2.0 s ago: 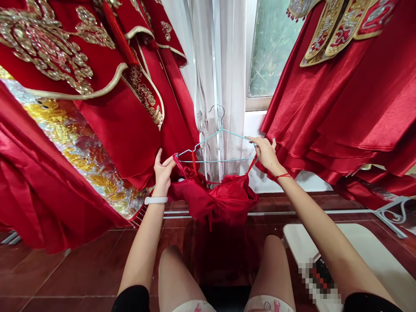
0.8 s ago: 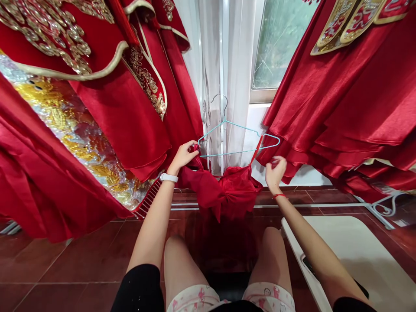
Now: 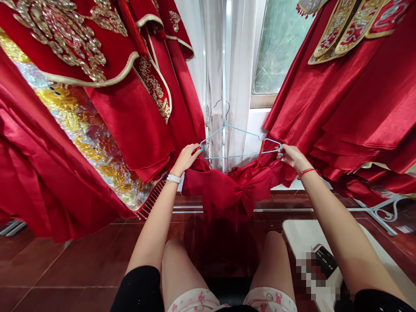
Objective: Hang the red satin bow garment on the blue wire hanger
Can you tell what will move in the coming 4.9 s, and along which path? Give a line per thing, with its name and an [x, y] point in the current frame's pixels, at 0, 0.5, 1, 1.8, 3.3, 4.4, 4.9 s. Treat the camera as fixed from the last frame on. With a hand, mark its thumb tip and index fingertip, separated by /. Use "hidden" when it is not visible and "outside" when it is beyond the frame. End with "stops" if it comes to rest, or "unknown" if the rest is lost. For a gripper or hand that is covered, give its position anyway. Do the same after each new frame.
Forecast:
red satin bow garment: [231, 195] [229, 196] [229, 194] [226, 198] [225, 197] stops
left hand: [201, 151]/[203, 149] [200, 151]/[202, 149] [202, 152]/[204, 150] [184, 170]/[177, 164] [200, 148]/[203, 143] [201, 153]/[199, 155] [196, 149]/[197, 145]
right hand: [276, 151]/[279, 149] [268, 137]/[265, 139] [266, 135]/[262, 130] [255, 142]/[252, 139] [258, 149]/[252, 141] [202, 153]/[199, 153] [198, 151]/[200, 154]

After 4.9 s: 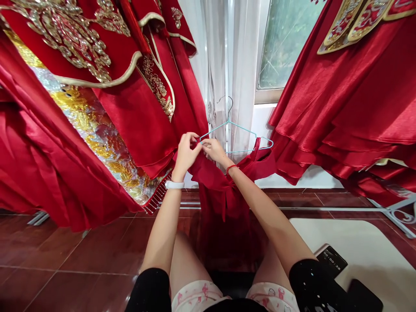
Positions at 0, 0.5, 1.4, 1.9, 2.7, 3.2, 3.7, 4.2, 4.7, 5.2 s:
red satin bow garment: [225, 192] [226, 193] [226, 192] [228, 187] [232, 188] [230, 178] [226, 182] [225, 182] [222, 182] [231, 189]
left hand: [199, 146]/[200, 141] [193, 143]/[194, 149] [202, 146]/[202, 145] [206, 147]/[203, 142] [204, 146]/[202, 145] [249, 155]/[253, 149] [264, 146]/[264, 144] [256, 148]/[259, 150] [258, 153]/[260, 147] [219, 154]/[216, 143]
right hand: [201, 147]/[203, 150] [195, 147]/[196, 148] [197, 152]/[200, 145] [273, 148]/[278, 143] [271, 130]/[267, 129] [268, 135]/[265, 135] [268, 139]/[265, 138] [260, 142]/[257, 142] [257, 142]/[255, 141] [258, 149]/[257, 139]

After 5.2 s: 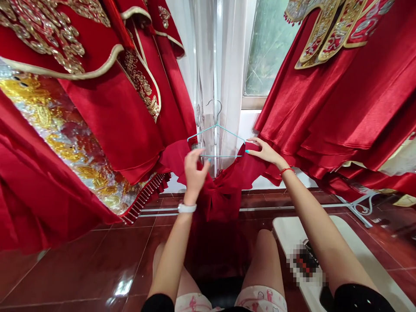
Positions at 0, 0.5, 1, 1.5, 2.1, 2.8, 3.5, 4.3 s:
red satin bow garment: [220, 192] [216, 192] [219, 188] [220, 190] [214, 192] [217, 190] [216, 213] [214, 221]
left hand: [208, 157]/[205, 146] [200, 161]/[187, 152] [211, 177]/[207, 164] [207, 186]/[198, 169] [185, 151]/[181, 139] [172, 145]/[178, 143] [179, 191]/[183, 186] [182, 191]/[181, 192]
right hand: [245, 152]/[245, 142] [241, 147]/[244, 137] [228, 171]/[226, 168] [254, 165]/[254, 156] [247, 145]/[245, 139] [258, 138]/[256, 134] [254, 176]/[252, 171] [249, 183]/[246, 180]

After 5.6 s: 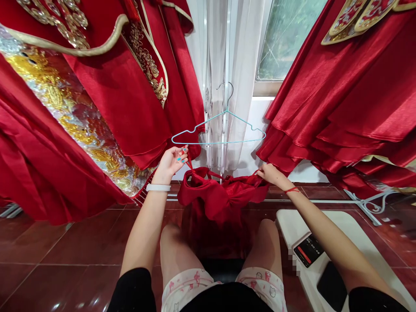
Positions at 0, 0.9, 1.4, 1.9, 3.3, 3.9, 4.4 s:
red satin bow garment: [220, 201] [220, 197] [215, 193] [214, 197] [219, 194] [221, 192] [222, 193]
blue wire hanger: [224, 128] [224, 128] [224, 128] [224, 128] [235, 130] stops
left hand: [183, 152]/[185, 146] [178, 153]/[176, 146] [178, 151]/[175, 146] [177, 154]/[175, 149] [188, 138]/[187, 135] [193, 140]/[191, 136] [202, 142]/[202, 138]
right hand: [259, 173]/[260, 179] [267, 143]/[264, 141] [247, 144]/[250, 142] [237, 142]/[240, 138] [243, 150]/[249, 146] [241, 149]/[248, 147] [240, 148]/[247, 147]

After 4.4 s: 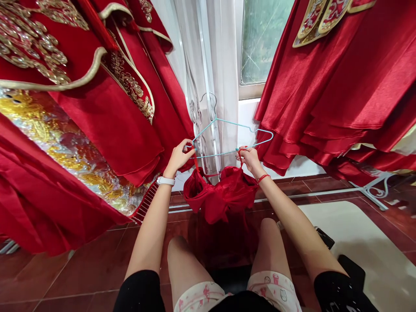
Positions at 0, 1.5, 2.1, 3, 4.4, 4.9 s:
left hand: [195, 151]/[195, 147] [192, 159]/[186, 144] [175, 179]/[179, 177] [175, 166]/[163, 155] [194, 155]/[192, 150] [192, 151]/[191, 149]
right hand: [233, 152]/[239, 151] [251, 136]/[245, 132] [252, 137]/[245, 133] [248, 136]/[236, 125] [250, 134]/[238, 128] [253, 173]/[254, 169]

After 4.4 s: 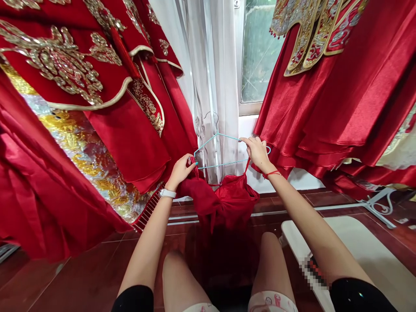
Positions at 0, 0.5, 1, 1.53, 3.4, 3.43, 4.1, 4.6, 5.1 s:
red satin bow garment: [222, 205] [220, 202] [222, 202] [227, 200] [225, 198] [224, 199] [222, 197] stops
left hand: [196, 164]/[195, 160] [195, 161]/[194, 159] [195, 163]/[195, 159] [194, 163]/[195, 160] [183, 172]/[181, 166] [182, 174]/[178, 168] [185, 150]/[190, 150] [195, 156]/[195, 149] [196, 157]/[195, 150]
right hand: [249, 146]/[238, 141] [252, 184]/[254, 179] [260, 168]/[261, 170] [265, 142]/[261, 141] [248, 147]/[245, 146] [248, 147]/[245, 147] [250, 150]/[247, 149] [248, 152]/[245, 152] [261, 155]/[264, 154]

